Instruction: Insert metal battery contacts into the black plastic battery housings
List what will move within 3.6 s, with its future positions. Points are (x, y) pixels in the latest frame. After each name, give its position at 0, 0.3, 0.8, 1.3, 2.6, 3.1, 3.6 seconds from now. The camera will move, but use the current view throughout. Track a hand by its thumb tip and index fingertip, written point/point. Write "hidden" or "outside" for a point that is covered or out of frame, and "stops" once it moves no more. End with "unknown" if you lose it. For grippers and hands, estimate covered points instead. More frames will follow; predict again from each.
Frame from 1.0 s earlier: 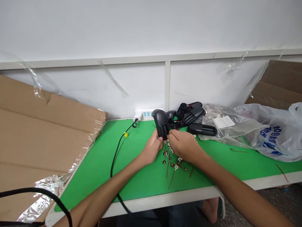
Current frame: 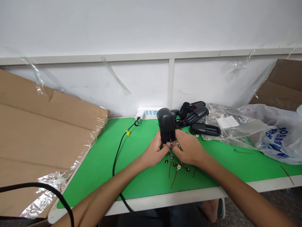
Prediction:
black plastic battery housing: (167, 125) (167, 125) (166, 125) (167, 120) (165, 168) (165, 167) (172, 128)
left hand: (170, 143)/(169, 133) (170, 144)/(170, 134) (170, 143)/(168, 135) (167, 137)/(164, 126) (173, 141)/(169, 141) (170, 138)/(169, 138) (156, 128)/(162, 125)
right hand: (174, 143)/(173, 142) (174, 144)/(173, 142) (171, 144)/(170, 145) (185, 121)/(183, 127) (171, 143)/(176, 150) (169, 143)/(176, 149) (184, 122)/(177, 123)

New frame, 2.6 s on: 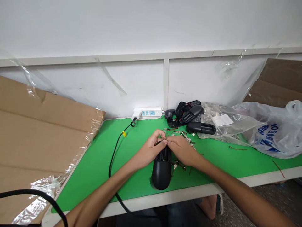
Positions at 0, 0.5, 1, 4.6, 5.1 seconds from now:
black plastic battery housing: (162, 168) (161, 167) (168, 128) hidden hidden
black plastic battery housing: (201, 128) (201, 128) (201, 128) (184, 127) (190, 118)
left hand: (169, 141)/(165, 140) (166, 138)/(165, 138) (152, 129)/(158, 125) unknown
right hand: (167, 143)/(172, 149) (165, 142)/(172, 148) (179, 121)/(173, 123) (179, 132)/(184, 123) (185, 120)/(191, 112)

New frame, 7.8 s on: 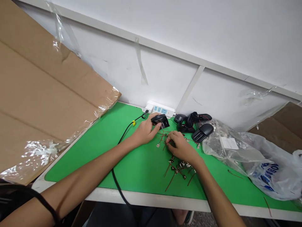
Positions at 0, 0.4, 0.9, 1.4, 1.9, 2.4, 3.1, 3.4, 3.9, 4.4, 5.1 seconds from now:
black plastic battery housing: (160, 121) (159, 119) (158, 118) (157, 117) (156, 116) (159, 120) (164, 128) (164, 128) (171, 131) (172, 135) (170, 136)
metal battery contact with red wire: hidden hidden hidden (156, 139) (159, 138) (170, 136) (170, 130) (169, 131) (174, 131) (174, 134) (175, 135)
left hand: (159, 125)/(160, 114) (158, 122)/(158, 112) (157, 121)/(156, 112) (156, 120)/(155, 114) (156, 119)/(155, 117) (160, 123)/(158, 121) (167, 131)/(164, 130) (166, 132)/(164, 131) (166, 137)/(174, 123) (170, 145)/(175, 126) (169, 145)/(172, 127)
right hand: (170, 144)/(167, 144) (162, 146)/(160, 143) (165, 139)/(165, 139) (171, 136)/(171, 134) (163, 140)/(163, 140) (172, 133)/(172, 136) (173, 133)/(173, 134) (173, 133)/(172, 134) (175, 130)/(174, 134) (175, 133)/(175, 137) (176, 137)/(177, 139)

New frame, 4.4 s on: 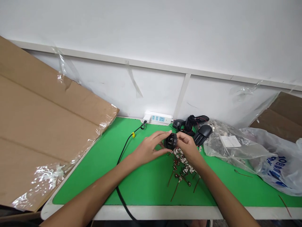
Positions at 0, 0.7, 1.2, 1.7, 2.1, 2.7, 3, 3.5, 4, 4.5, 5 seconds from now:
black plastic battery housing: (170, 141) (169, 143) (168, 143) (169, 142) (171, 142) (162, 143) (165, 148) (166, 150) stops
metal battery contact with red wire: (172, 141) (173, 141) (174, 141) (173, 144) (174, 144) (163, 143) (165, 148) (167, 151) stops
left hand: (170, 152)/(172, 133) (170, 152)/(170, 134) (168, 150)/(171, 134) (165, 149)/(171, 136) (167, 150)/(174, 134) (162, 143)/(160, 130) (167, 147)/(167, 137) (167, 149)/(168, 142) (167, 152)/(167, 145) stops
right hand: (173, 139)/(174, 143) (175, 143)/(176, 144) (177, 142)/(178, 144) (177, 142)/(177, 145) (172, 140)/(173, 144) (172, 142)/(168, 136) (171, 150)/(168, 133) (169, 151)/(168, 145) stops

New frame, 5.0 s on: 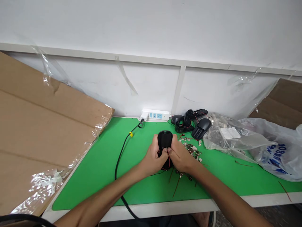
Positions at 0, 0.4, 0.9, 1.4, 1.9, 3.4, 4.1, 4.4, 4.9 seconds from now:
black plastic battery housing: (165, 148) (165, 147) (163, 142) (164, 151) (165, 150) (152, 132) (157, 143) (163, 155) (162, 157)
small metal battery contact: hidden hidden hidden hidden hidden (173, 145) (178, 131) (176, 132) (166, 139)
left hand: (167, 149)/(166, 141) (166, 145)/(165, 138) (162, 150)/(164, 138) (172, 165)/(171, 138) (172, 157)/(171, 140) (159, 130)/(158, 124) (166, 137)/(162, 137) (168, 136)/(167, 148) (164, 134)/(165, 142)
right hand: (168, 148)/(167, 144) (168, 145)/(166, 141) (165, 144)/(166, 153) (166, 146)/(168, 154) (166, 146)/(165, 153) (176, 146)/(175, 147) (179, 131)/(178, 131) (177, 132)/(177, 129) (169, 141)/(170, 135)

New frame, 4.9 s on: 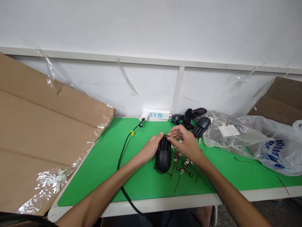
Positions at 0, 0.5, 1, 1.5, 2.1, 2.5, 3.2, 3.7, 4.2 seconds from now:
black plastic battery housing: (163, 154) (164, 156) (165, 154) (169, 160) (167, 159) (168, 137) (171, 123) (171, 124) (169, 125)
left hand: (164, 132)/(166, 140) (166, 133)/(169, 141) (166, 133)/(168, 136) (169, 138)/(171, 139) (170, 138)/(168, 138) (159, 129)/(159, 132) (170, 136)/(170, 132) (169, 138)/(171, 133) (169, 137)/(171, 135)
right hand: (169, 138)/(171, 133) (168, 139)/(167, 136) (175, 134)/(172, 136) (174, 141)/(179, 146) (171, 140)/(175, 146) (170, 147)/(170, 133) (173, 139)/(172, 138) (172, 140)/(171, 138) (172, 139)/(169, 138)

